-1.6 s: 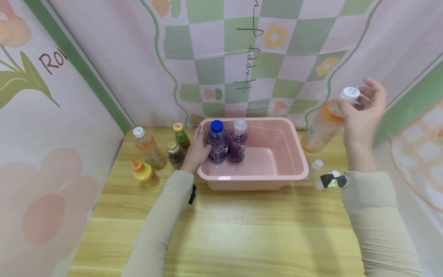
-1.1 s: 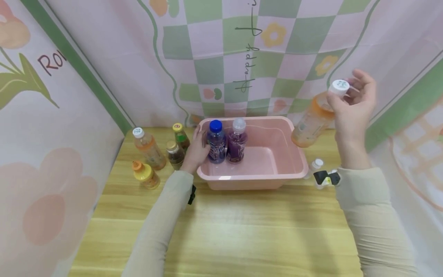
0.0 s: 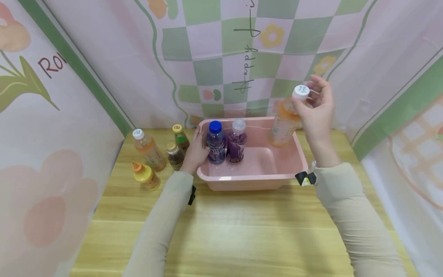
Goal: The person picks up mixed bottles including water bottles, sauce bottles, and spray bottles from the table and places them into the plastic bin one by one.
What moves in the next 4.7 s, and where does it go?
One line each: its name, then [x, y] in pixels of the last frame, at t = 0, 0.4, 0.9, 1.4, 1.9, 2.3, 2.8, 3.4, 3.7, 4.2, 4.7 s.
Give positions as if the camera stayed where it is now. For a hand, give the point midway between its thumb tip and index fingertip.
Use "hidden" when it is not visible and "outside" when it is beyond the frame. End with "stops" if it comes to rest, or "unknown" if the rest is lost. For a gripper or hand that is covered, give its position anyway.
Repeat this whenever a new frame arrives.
orange drink bottle with white cap: [287, 121] [271, 128] [261, 136] [257, 142] stops
right hand: [310, 87] [293, 97] [279, 110] [273, 119] [270, 121] [270, 122] [270, 121] [276, 119] [289, 116] [321, 115] [328, 131]

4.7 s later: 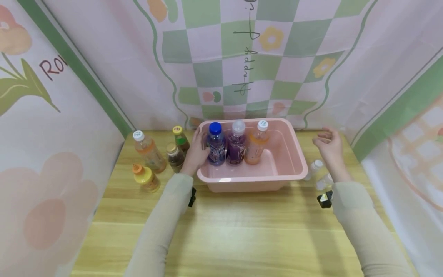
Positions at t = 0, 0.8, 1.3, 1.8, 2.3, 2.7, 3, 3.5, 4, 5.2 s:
small clear bottle with white cap: [314, 169] [314, 169] [314, 169] [313, 169] [314, 167] [317, 162] [319, 155] [323, 141] [320, 128] [283, 124]
right hand: [328, 132] [329, 148] [327, 156] [326, 158] [328, 157] [333, 150] [336, 142] [344, 124] [341, 109] [295, 107]

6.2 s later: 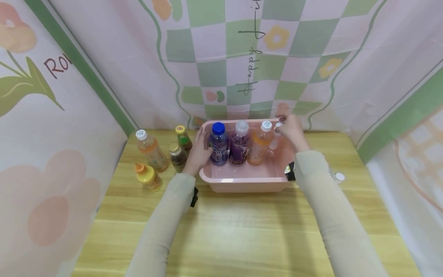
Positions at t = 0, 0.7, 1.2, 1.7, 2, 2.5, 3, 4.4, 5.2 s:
small clear bottle with white cap: [276, 136] [273, 140] [272, 143] [272, 147] [273, 148] [273, 149] [273, 149] [274, 146] [274, 146]
right hand: [286, 123] [283, 126] [282, 131] [284, 135] [284, 138] [283, 139] [285, 135] [314, 122] [334, 152]

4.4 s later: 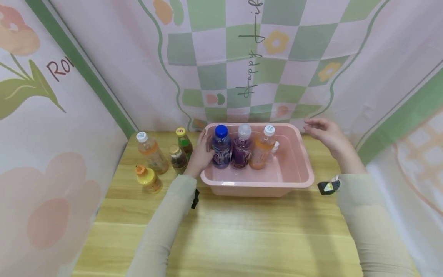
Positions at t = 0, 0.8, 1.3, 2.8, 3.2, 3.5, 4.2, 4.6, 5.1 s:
small clear bottle with white cap: [333, 183] [333, 183] [333, 183] [329, 181] [333, 170] [334, 162] [323, 141] [310, 136] [293, 143]
right hand: [313, 125] [333, 154] [340, 166] [344, 170] [347, 158] [348, 149] [339, 125] [324, 119] [304, 127]

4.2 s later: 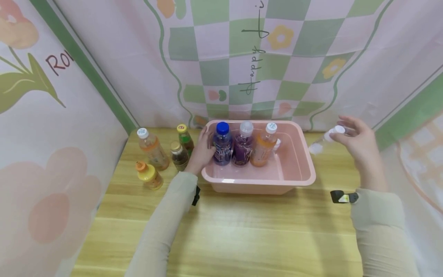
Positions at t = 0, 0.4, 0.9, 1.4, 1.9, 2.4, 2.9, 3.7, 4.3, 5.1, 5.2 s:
small clear bottle with white cap: [327, 139] [313, 135] [296, 142] [289, 144] [284, 148] [280, 151] [277, 152] [276, 154] [276, 154] [276, 157] [276, 158]
right hand: [343, 123] [328, 117] [307, 125] [299, 128] [297, 133] [292, 136] [288, 137] [287, 141] [286, 144] stops

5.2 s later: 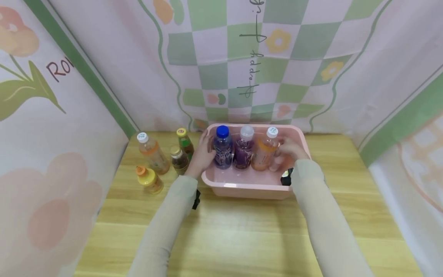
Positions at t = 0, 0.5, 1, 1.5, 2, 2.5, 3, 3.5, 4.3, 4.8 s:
left hand: [222, 142] [223, 142] [223, 142] [223, 142] [223, 142] [222, 142] [220, 140] [221, 141] [198, 136] [188, 143]
right hand: [285, 149] [289, 144] [295, 134] [305, 135] [306, 142] [302, 146] [302, 145] [300, 147] stops

